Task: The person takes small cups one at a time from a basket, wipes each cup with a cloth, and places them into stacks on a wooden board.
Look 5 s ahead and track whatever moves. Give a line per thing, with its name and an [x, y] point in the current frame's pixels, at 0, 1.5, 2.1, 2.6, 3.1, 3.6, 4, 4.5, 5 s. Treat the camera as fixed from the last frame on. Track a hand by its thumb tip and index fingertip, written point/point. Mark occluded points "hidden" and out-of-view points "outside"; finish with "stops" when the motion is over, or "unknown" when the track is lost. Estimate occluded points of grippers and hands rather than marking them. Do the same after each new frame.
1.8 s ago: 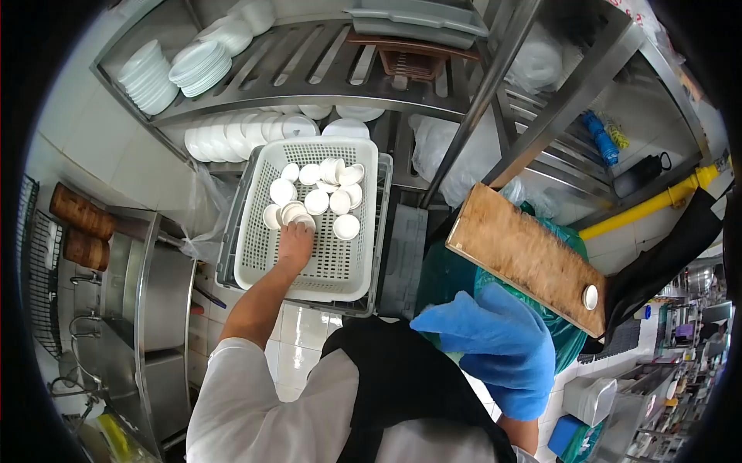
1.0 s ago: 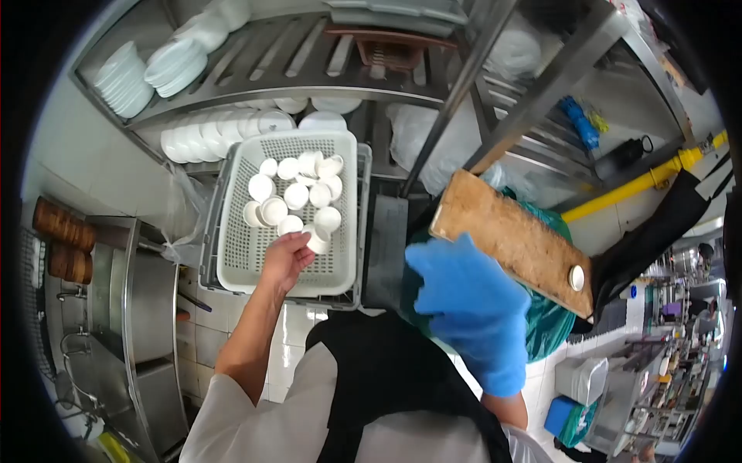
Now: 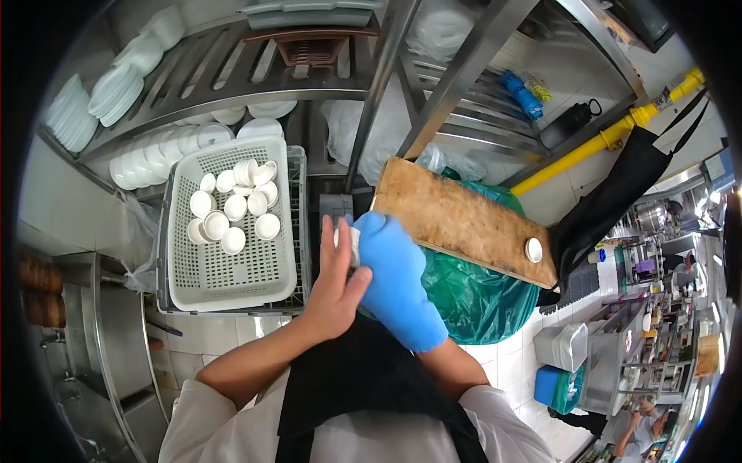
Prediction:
blue cloth: [394, 278] [545, 277] [565, 302] [451, 312] [426, 314] [386, 273] [388, 273] [386, 280] [419, 284]
small white cup: [348, 243] hidden [535, 249] stops
small white cup: [233, 241] [233, 241] [233, 241] [234, 238] [236, 241] [329, 247] [341, 275] [336, 235] [369, 258]
left hand: [364, 267]/[341, 220] [382, 305]/[382, 300] [320, 273]/[314, 270] [239, 254]/[236, 249] [226, 237]/[227, 240] [315, 243]/[317, 248] [337, 258]/[342, 249] [332, 241]/[333, 218] [348, 241]/[372, 290]
right hand: [361, 251]/[372, 238] [547, 252]/[548, 248] [580, 270]/[568, 262] [416, 285]/[416, 269] [377, 304]/[383, 283] [350, 254]/[356, 234] [351, 267]/[356, 243] [353, 267]/[358, 248] [394, 257]/[409, 249]

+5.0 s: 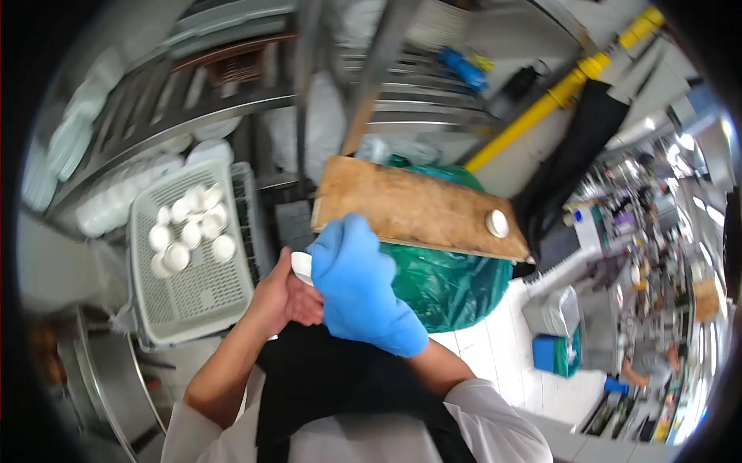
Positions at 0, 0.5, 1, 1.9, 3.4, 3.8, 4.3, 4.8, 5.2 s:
blue cloth: [359, 285] [520, 255] [512, 251] [409, 300] [306, 273] [325, 273] [319, 284] [443, 291] [528, 252]
small white cup: [303, 267] hidden hidden [498, 222] stops
small white cup: [224, 249] [224, 249] [224, 249] [224, 249] [275, 256] [289, 259] [279, 259] [407, 252] [460, 235]
left hand: [286, 252]/[320, 296] [312, 293]/[319, 297] [325, 309]/[327, 306] [223, 275]/[221, 268] [267, 265]/[275, 267] [285, 281]/[277, 254] [258, 250]/[287, 251] [302, 276]/[318, 293] [316, 282]/[323, 287]
right hand: [329, 262]/[341, 250] [519, 225]/[522, 221] [504, 224]/[504, 221] [402, 252]/[399, 250] [267, 254]/[266, 240] [291, 266]/[298, 247] [289, 276]/[289, 261] [412, 270]/[419, 248] [523, 230]/[524, 221]

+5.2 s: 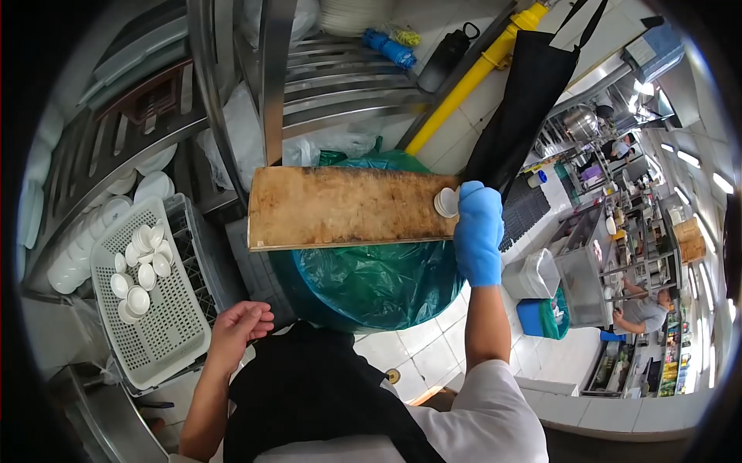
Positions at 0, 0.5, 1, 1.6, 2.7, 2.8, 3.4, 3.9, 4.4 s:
blue cloth: [479, 231] [486, 237] [358, 306] [289, 349] [235, 308] [240, 306] [250, 313] [319, 302] [476, 230]
small white cup: [396, 228] [445, 203] stops
small white cup: [138, 301] [138, 301] [138, 301] [136, 297] hidden hidden [203, 281] [273, 274] [343, 244]
left hand: [254, 306]/[265, 308] [252, 317]/[261, 316] [160, 312]/[155, 309] [150, 305]/[147, 302] [217, 316]/[222, 313] [218, 318]/[222, 311] [195, 287]/[212, 268] [225, 282]/[264, 313] [235, 302]/[251, 308]
right hand: [470, 208]/[469, 198] [477, 195]/[478, 191] [349, 262]/[350, 253] [253, 350]/[253, 352] [203, 304]/[202, 283] [213, 302]/[210, 283] [224, 303]/[218, 291] [292, 276]/[291, 259] [462, 201]/[462, 202]

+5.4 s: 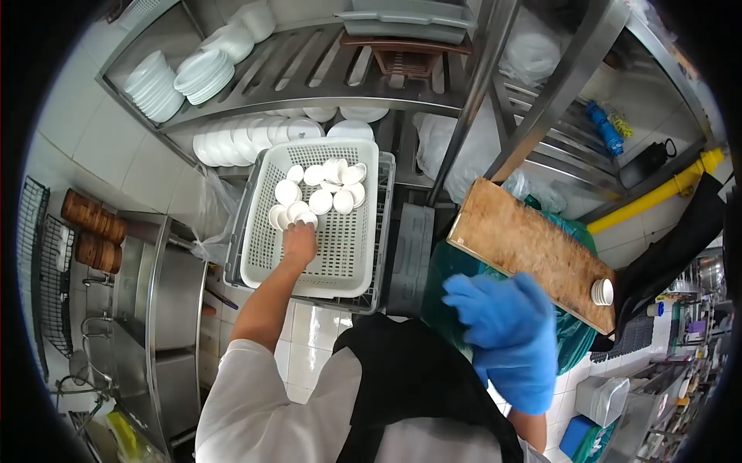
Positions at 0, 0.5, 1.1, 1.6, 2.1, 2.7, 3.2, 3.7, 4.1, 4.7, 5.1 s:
blue cloth: [510, 333] [482, 342] [474, 300] [460, 288] [455, 297] [507, 324] [623, 331] [620, 330] [589, 338] [486, 344] [477, 324]
small white cup: [306, 221] [322, 223] [363, 238] [414, 286] [417, 245] [464, 281] [554, 288] [605, 291] stops
small white cup: hidden [288, 226] [288, 226] [288, 226] [288, 226] [288, 226] [288, 226] [288, 226] [288, 226] [282, 220] [319, 239]
left hand: [310, 238]/[308, 233] [322, 232]/[322, 230] [346, 228]/[348, 232] [419, 269]/[424, 266] [418, 255]/[413, 232] [443, 266]/[452, 303] [440, 291]/[444, 299] [434, 301]/[436, 307] [362, 260]/[355, 251] [291, 235]/[290, 233] [315, 235]/[315, 237]
right hand: [487, 317]/[488, 289] [458, 320]/[448, 298] [449, 282]/[452, 264] [429, 262]/[438, 254] [434, 270]/[440, 254] [489, 303]/[499, 287] [625, 304]/[625, 305] [632, 302]/[631, 303] [596, 314]/[609, 302] [463, 324]/[464, 301] [458, 313]/[459, 282]

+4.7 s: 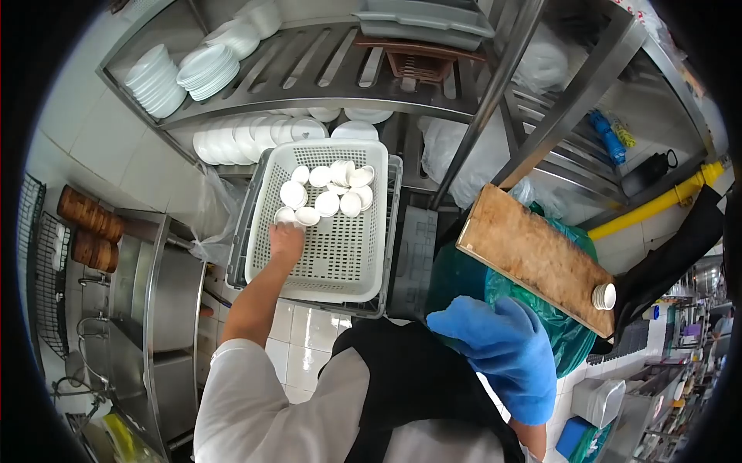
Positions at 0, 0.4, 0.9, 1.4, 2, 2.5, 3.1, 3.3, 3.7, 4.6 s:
blue cloth: [503, 350] [496, 331] [483, 299] [484, 294] [482, 307] [585, 346] [613, 329] [628, 334] [590, 346] [505, 325]
small white cup: [288, 222] [327, 243] [421, 261] [444, 270] [436, 273] [584, 298] [610, 294] stops
small white cup: [289, 220] [289, 220] [289, 220] [289, 220] [289, 220] [289, 220] [289, 220] [289, 220] [289, 220] [319, 243]
left hand: [296, 237]/[294, 235] [323, 238]/[323, 240] [403, 250]/[406, 255] [443, 280]/[444, 261] [434, 250]/[452, 267] [447, 281]/[450, 297] [445, 293]/[447, 301] [433, 293]/[434, 299] [315, 241]/[310, 234] [315, 239]/[314, 249]
right hand: [480, 331]/[484, 309] [476, 320]/[480, 290] [489, 279]/[487, 253] [456, 266]/[469, 262] [472, 286]/[475, 268] [585, 317]/[595, 310] [620, 296]/[617, 298] [637, 308]/[638, 304] [596, 326]/[611, 310] [477, 300]/[479, 269]

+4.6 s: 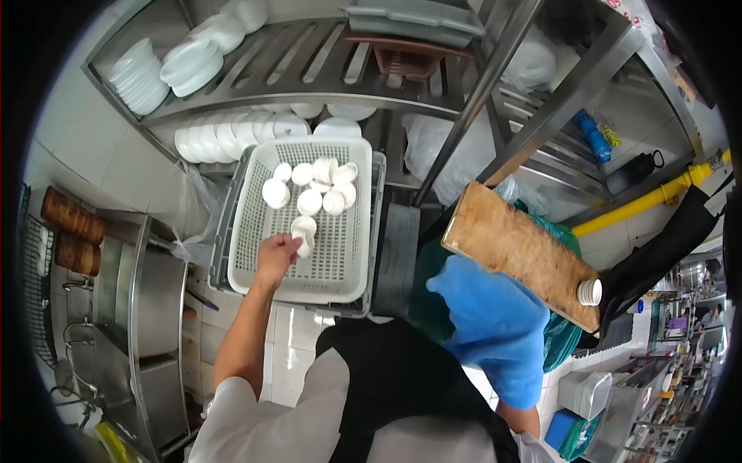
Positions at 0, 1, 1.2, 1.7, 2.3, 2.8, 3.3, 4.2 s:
blue cloth: [496, 324] [463, 295] [457, 305] [489, 318] [564, 308] [591, 332] [502, 347] [461, 296]
small white cup: [303, 243] [429, 262] [422, 255] [450, 281] [526, 279] [572, 276] stops
small white cup: [304, 226] [304, 226] [304, 226] [304, 226] [304, 226] [304, 226] [313, 234] [426, 262]
left hand: [298, 239]/[298, 248] [428, 288]/[416, 248] [422, 265]/[416, 245] [436, 265]/[451, 294] [423, 299]/[425, 302] [322, 250]/[316, 242] [311, 237]/[309, 237] [414, 267]/[419, 271]
right hand: [467, 300]/[469, 269] [439, 268]/[448, 262] [441, 279]/[452, 248] [469, 288]/[484, 281] [569, 285]/[571, 278] [602, 293]/[599, 291] [474, 347]/[508, 305] [442, 279]/[450, 270]

